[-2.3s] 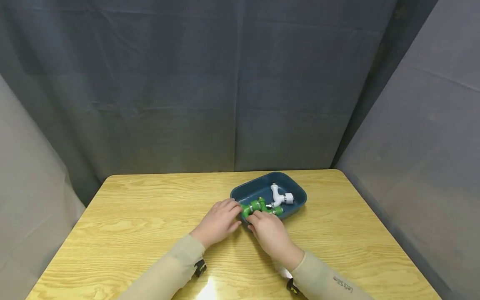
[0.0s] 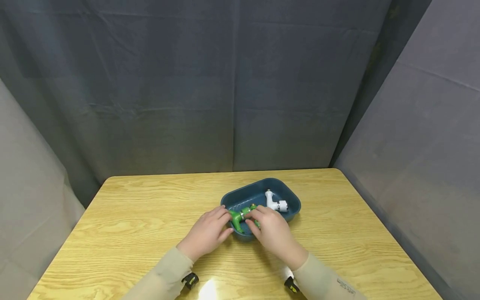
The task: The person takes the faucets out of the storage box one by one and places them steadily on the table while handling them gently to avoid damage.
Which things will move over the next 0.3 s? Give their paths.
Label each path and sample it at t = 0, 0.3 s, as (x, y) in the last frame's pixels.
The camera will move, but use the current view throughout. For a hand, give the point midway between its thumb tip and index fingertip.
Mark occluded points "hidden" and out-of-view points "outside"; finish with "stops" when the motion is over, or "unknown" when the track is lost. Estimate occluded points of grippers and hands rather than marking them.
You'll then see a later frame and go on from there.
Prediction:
right hand: (253, 218) (276, 200)

